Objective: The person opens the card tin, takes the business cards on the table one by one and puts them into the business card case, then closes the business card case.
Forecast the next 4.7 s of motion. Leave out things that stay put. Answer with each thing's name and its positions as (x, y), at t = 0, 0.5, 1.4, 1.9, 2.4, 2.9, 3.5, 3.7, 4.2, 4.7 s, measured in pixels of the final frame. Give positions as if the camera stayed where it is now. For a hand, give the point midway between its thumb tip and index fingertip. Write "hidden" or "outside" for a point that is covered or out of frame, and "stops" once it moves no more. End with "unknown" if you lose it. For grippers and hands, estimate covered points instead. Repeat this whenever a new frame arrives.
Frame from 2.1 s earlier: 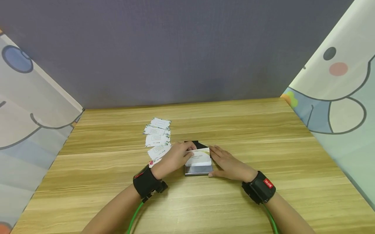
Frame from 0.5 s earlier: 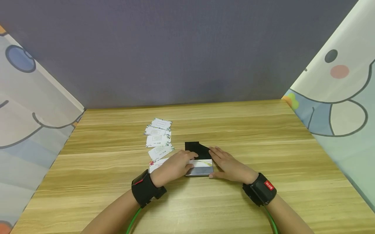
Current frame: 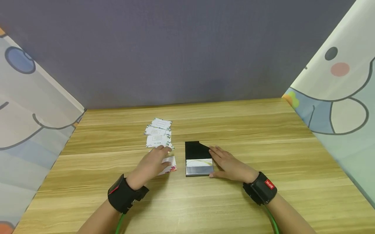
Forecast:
business card with red flowers: (166, 164) (164, 165) (164, 165) (164, 165) (165, 166) (166, 159) (181, 151) (187, 152) (197, 154) (198, 158)
left hand: (169, 161) (153, 170) (153, 172) (153, 172) (153, 170) (154, 162) (172, 155) (178, 155) (189, 157) (192, 158)

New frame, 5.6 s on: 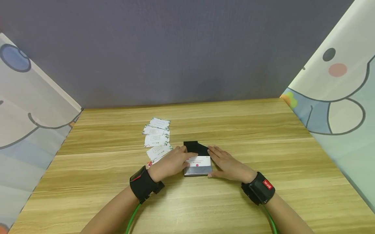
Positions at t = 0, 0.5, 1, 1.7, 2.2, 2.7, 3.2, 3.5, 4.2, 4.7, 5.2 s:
business card with red flowers: (155, 162) (155, 162) (159, 164) (162, 164) (162, 164) (161, 164) (161, 164) (163, 165) (166, 168) (165, 157) (177, 151)
left hand: (192, 163) (192, 166) (185, 158) (151, 166) (150, 172) (148, 174) (148, 174) (150, 173) (152, 170) (155, 166) (166, 158)

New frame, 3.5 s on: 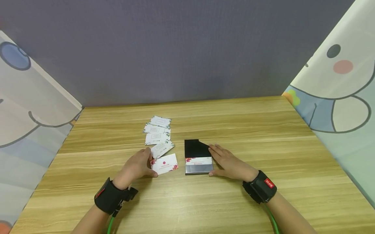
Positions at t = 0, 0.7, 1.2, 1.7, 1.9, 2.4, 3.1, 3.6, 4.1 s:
business card with red flowers: (164, 164) (167, 167) (166, 156) (178, 150) (184, 150) (195, 151) (198, 156) stops
left hand: (151, 172) (153, 169) (156, 164) (166, 157) (173, 154) (185, 153) (189, 156) (192, 158) (191, 160)

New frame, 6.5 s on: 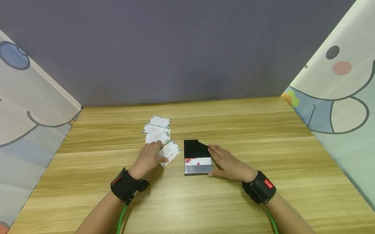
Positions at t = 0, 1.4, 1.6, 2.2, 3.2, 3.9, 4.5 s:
business card with green leaves: (169, 153) (196, 152) (197, 154) (197, 155) (199, 162) stops
left hand: (162, 157) (192, 153) (194, 154) (195, 153) (196, 165) (178, 150) (163, 153)

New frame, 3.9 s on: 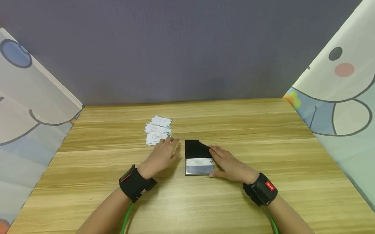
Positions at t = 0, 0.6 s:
left hand: (179, 150) (164, 153)

